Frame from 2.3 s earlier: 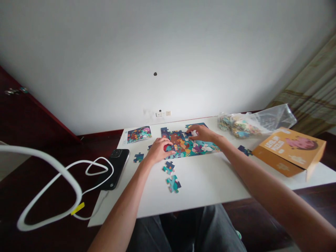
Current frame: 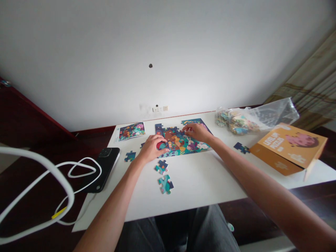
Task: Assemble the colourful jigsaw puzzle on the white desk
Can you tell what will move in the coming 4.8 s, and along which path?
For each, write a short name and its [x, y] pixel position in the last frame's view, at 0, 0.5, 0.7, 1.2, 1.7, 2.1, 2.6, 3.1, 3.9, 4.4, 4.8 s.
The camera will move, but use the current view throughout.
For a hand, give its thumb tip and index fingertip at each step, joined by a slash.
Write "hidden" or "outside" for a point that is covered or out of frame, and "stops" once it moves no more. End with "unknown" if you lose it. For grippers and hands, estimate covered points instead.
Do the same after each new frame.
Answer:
pale patterned puzzle piece: hidden hidden hidden hidden hidden hidden hidden hidden [170, 139] [185, 127] [185, 128]
left hand: [168, 150]/[167, 143] [168, 150]/[167, 143] [168, 150]/[167, 143] [168, 150]/[167, 143] [168, 150]/[167, 143] [168, 150]/[167, 143] [168, 149]/[167, 143] [168, 149]/[167, 143] [168, 144]/[165, 136] [170, 149]/[171, 142] [170, 151]/[171, 144]
right hand: [186, 132]/[183, 131] [184, 135]/[181, 132] [184, 133]/[182, 128] [184, 134]/[180, 134] [185, 134]/[181, 134] [185, 134]/[180, 134] [186, 134]/[180, 133] [191, 124]/[186, 124] [174, 140]/[172, 139] [187, 126]/[183, 126] [186, 128]/[181, 127]

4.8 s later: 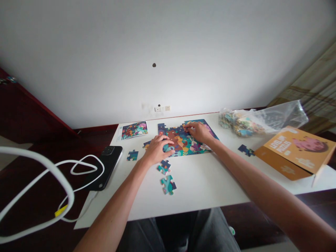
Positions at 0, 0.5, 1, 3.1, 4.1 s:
turquoise patterned puzzle piece: [168, 185] [168, 185] [168, 185] [168, 185] [183, 126]
right hand: [189, 129]/[184, 127] [190, 130]/[184, 129] [202, 122]/[198, 121] [208, 123]/[205, 123] [188, 128]/[188, 131]

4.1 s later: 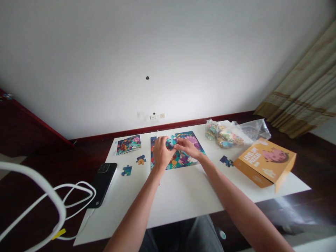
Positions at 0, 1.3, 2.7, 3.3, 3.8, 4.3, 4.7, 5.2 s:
turquoise patterned puzzle piece: [171, 143] [177, 146] [178, 147] [177, 148] [177, 148] [177, 148] hidden hidden
navy puzzle piece with green markings: [227, 162] [227, 162] [227, 162] [221, 168] [222, 173] [208, 158] [180, 138] [180, 139]
left hand: [175, 145]/[170, 139] [182, 158]/[183, 153] [179, 153]/[179, 153] [161, 141]/[162, 144] [163, 142]/[164, 145] [167, 145]/[168, 148] [164, 144]/[165, 146] [165, 143]/[166, 146]
right hand: [175, 145]/[176, 146] [186, 144]/[184, 144] [188, 148]/[185, 144] [216, 172]/[218, 169] [221, 176]/[221, 166] [209, 163]/[211, 152] [184, 143]/[180, 135] [180, 142]/[180, 135]

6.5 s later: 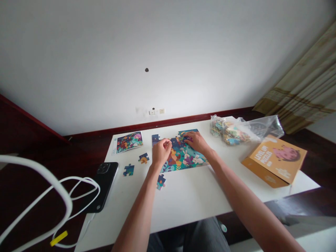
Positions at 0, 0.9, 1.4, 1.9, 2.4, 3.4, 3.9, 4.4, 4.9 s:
navy and teal puzzle piece with orange spot: [161, 181] [159, 182] [162, 191] [182, 132] [187, 136] [185, 137] [184, 139] stops
left hand: [170, 142]/[171, 145] [125, 138]/[130, 141] [129, 137]/[135, 140] [133, 137]/[136, 139] [141, 135]/[143, 139] [166, 141]/[166, 141] [172, 152]/[170, 144] [169, 147]/[168, 144] [146, 159]/[146, 151]
right hand: [185, 140]/[182, 136] [160, 184]/[158, 176] [166, 197]/[163, 185] [183, 135]/[181, 131] [188, 135]/[186, 134] [187, 138]/[183, 136] [189, 141]/[184, 140] [189, 138]/[185, 137] [189, 138]/[185, 138]

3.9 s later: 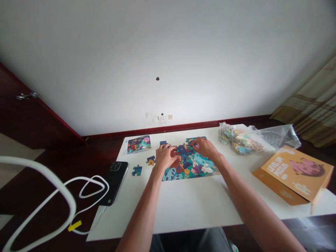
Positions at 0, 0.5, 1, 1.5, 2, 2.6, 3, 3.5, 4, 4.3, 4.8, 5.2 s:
blue puzzle piece with orange flower: [151, 161] [151, 161] [151, 159] [163, 143] [171, 147] [178, 142] [178, 144] stops
teal and blue edge puzzle piece: [137, 170] [137, 170] [137, 170] [137, 170] [137, 170] [137, 170] [137, 170] [137, 170] [137, 170] [136, 171] [145, 189] [157, 181]
left hand: [178, 156]/[177, 149] [175, 152]/[175, 148] [153, 162]/[153, 153] [167, 144]/[166, 139] [175, 148]/[176, 140] [166, 148]/[169, 143] [167, 149]/[170, 143] [167, 149]/[170, 143] [170, 150]/[174, 145] [157, 170]/[153, 159] [145, 191]/[148, 179] [159, 180]/[164, 172]
right hand: [195, 147]/[191, 146] [196, 144]/[192, 143] [196, 144]/[192, 143] [196, 144]/[192, 144] [177, 146]/[174, 140] [180, 142]/[178, 138] [179, 142]/[176, 141] [179, 143]/[176, 144] stops

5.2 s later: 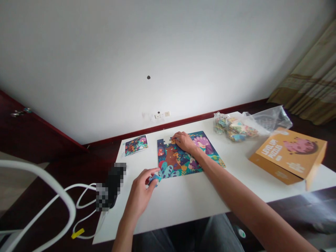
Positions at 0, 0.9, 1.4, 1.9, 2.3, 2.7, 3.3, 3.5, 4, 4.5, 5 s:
teal and blue edge puzzle piece: [154, 178] [159, 152] [162, 141] [161, 143] [163, 143] stops
left hand: [156, 178]/[160, 169] [183, 166]/[182, 155] [162, 141]/[160, 139] [164, 145]/[163, 137] [166, 148]/[163, 138] [166, 147]/[165, 141] [153, 137]/[158, 137] [154, 137]/[159, 137] [153, 137]/[158, 137] [170, 148]/[170, 142] [171, 149]/[170, 143]
right hand: [176, 139]/[172, 140] [176, 140]/[172, 140] [170, 139]/[168, 136] [172, 137]/[169, 136] [170, 140]/[166, 140] [170, 140]/[167, 141] [161, 159]/[156, 153] [163, 157]/[157, 151] [164, 152]/[160, 147] [183, 139]/[180, 138] [182, 139]/[179, 136]

